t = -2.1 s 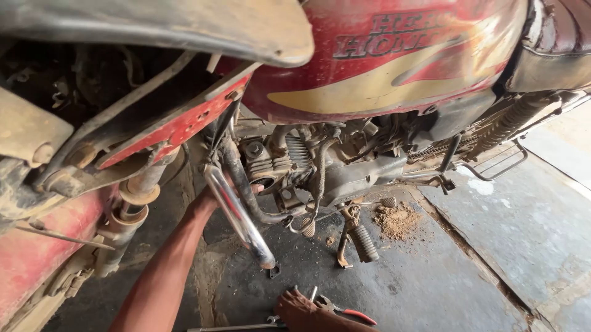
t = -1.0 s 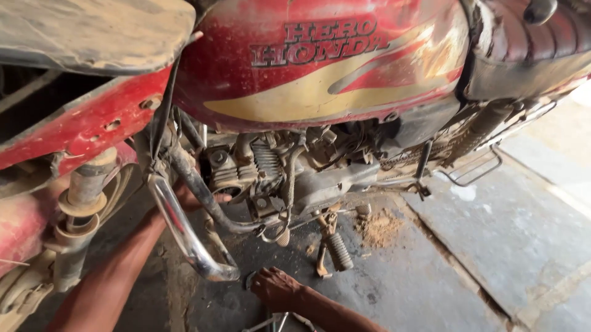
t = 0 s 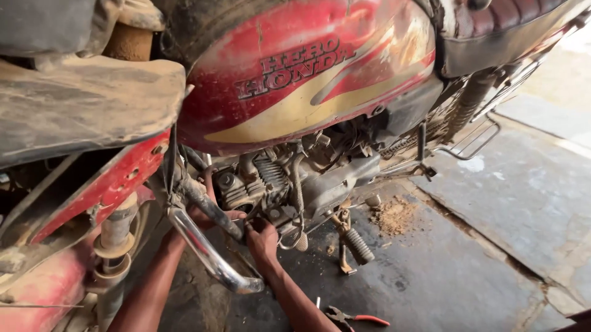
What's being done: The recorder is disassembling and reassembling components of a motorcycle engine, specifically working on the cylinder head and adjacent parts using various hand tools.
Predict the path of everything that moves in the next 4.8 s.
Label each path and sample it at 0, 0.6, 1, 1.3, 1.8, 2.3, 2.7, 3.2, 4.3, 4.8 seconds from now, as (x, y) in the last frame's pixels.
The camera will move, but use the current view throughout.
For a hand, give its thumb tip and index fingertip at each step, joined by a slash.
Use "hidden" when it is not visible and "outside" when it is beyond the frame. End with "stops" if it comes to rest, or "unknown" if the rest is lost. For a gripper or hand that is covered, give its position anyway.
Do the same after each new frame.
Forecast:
finned metal cylinder head: (240, 187) (235, 187) (237, 188) (235, 191) (230, 190) (225, 193) (227, 191) (223, 194) (224, 193) (224, 188)
left hand: (243, 217)/(212, 170) (238, 210)/(216, 161) (236, 209)/(214, 159) (232, 208)/(209, 164) (213, 219)/(191, 187) (215, 221)/(195, 200) (225, 220)/(207, 206) (227, 226)/(209, 223) (220, 224)/(200, 213) (221, 221)/(196, 201)
right hand: (246, 223)/(250, 222) (244, 223)/(249, 218) (246, 221)/(247, 220) (243, 224)/(245, 220) (245, 219)/(245, 213) (243, 222)/(241, 222) (255, 216)/(254, 210) (250, 219)/(254, 204) (250, 219)/(254, 205) (241, 217)/(236, 207)

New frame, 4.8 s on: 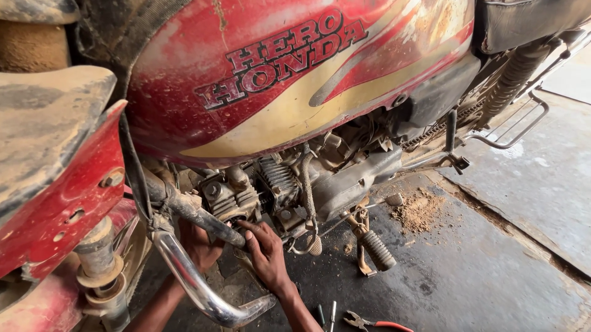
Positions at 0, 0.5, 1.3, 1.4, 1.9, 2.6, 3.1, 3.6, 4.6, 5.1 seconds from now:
finned metal cylinder head: (230, 198) (233, 198) (230, 197) (230, 196) (236, 195) (236, 190) (234, 192) (230, 191) (218, 200) (219, 198)
left hand: (229, 231)/(203, 211) (229, 229)/(205, 210) (231, 234)/(206, 212) (231, 235)/(206, 211) (227, 256)/(207, 227) (208, 232)/(203, 219) (215, 229)/(211, 214) (192, 256)/(191, 237) (194, 229)/(200, 209) (204, 233)/(204, 211)
right hand: (247, 233)/(242, 220) (246, 230)/(237, 225) (267, 224)/(265, 218) (267, 226)/(265, 218) (268, 227)/(268, 210) (267, 223)/(265, 208) (257, 226)/(262, 207) (252, 228)/(256, 209) (253, 228)/(249, 221) (252, 226)/(246, 219)

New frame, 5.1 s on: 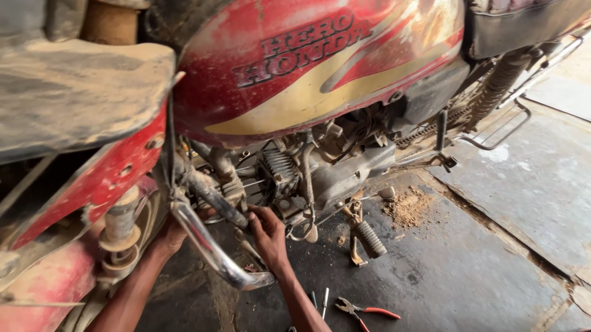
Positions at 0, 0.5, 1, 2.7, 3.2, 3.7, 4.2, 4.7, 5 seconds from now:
finned metal cylinder head: (220, 191) (222, 184) (225, 197) (200, 249) (198, 294) outside outside outside outside
left hand: (204, 223)/(204, 203) (205, 223)/(208, 198) (218, 209)/(202, 183) (184, 230)/(188, 244) unknown
right hand: (251, 217)/(246, 210) (255, 213)/(249, 208) (240, 210)/(247, 194) (222, 234)/(222, 210) (225, 240)/(228, 223) (210, 225)/(216, 210) (204, 223)/(216, 208) (212, 229)/(213, 215) (209, 232)/(212, 217)

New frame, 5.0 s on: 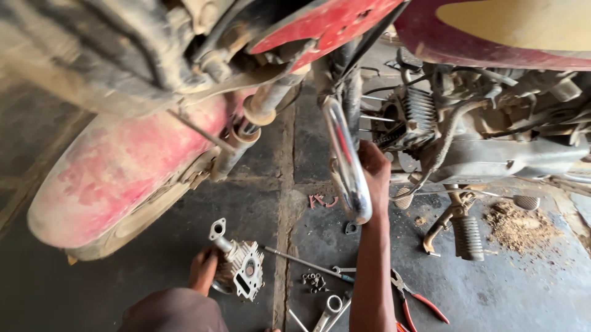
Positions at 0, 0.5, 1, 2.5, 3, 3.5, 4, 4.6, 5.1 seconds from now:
finned metal cylinder head: (238, 267) (255, 253) stops
timing chain: hidden (389, 139) (393, 139) (373, 142) (374, 133) (378, 137) (381, 136) (380, 131) (380, 127)
left hand: (216, 248)/(218, 245) (212, 212)/(214, 201) (337, 108)/(340, 106) (370, 136)/(370, 107) (363, 141)/(371, 116) (367, 140)/(374, 115) (372, 139)/(378, 116) (370, 135)/(378, 113) (369, 129)/(376, 117)
right hand: (340, 156)/(346, 144) (347, 151)/(352, 136) (350, 143)/(354, 137) (375, 155)/(378, 146) (367, 155)/(379, 140) (363, 153)/(376, 142) (369, 150)/(376, 142) (369, 139)/(372, 135) (374, 139)/(375, 135)

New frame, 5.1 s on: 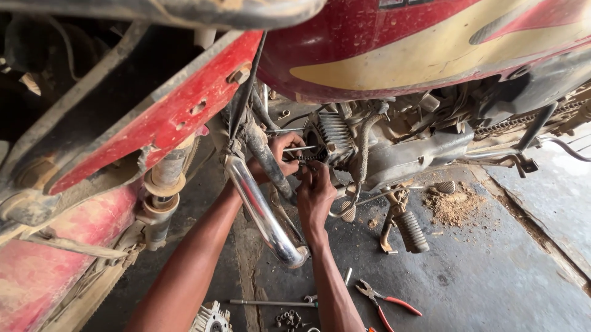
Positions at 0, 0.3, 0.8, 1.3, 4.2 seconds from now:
round cam sprocket: hidden (310, 171) (334, 209) (275, 327) hidden
timing chain: (308, 158) (307, 161) (302, 161) (304, 164) (298, 166)
left hand: (298, 163)/(302, 150) (296, 167)/(299, 153) (293, 169)/(293, 155) (295, 179)/(292, 165) (290, 172)/(286, 168)
right hand: (307, 170)/(308, 166) (318, 174)/(317, 170) (357, 208)/(351, 212) (285, 318)/(280, 312) unknown

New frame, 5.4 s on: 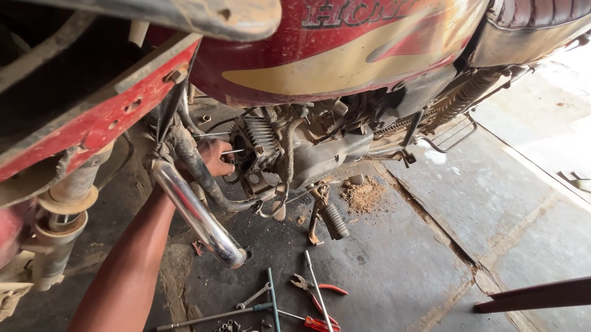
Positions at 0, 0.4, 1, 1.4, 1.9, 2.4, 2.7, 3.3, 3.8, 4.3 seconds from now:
silver T-handle socket wrench: hidden hidden (303, 228) (312, 221) (290, 232) (281, 259) (294, 247) (307, 229) (313, 216) (310, 220)
left hand: (228, 170)/(223, 160) (227, 167)/(222, 151) (230, 165)/(227, 149) (231, 167)/(227, 150) (231, 166)/(227, 149) (236, 166)/(232, 150) (235, 164)/(229, 149) (239, 157)/(235, 142) (242, 156)/(234, 142) (244, 160)/(239, 157)

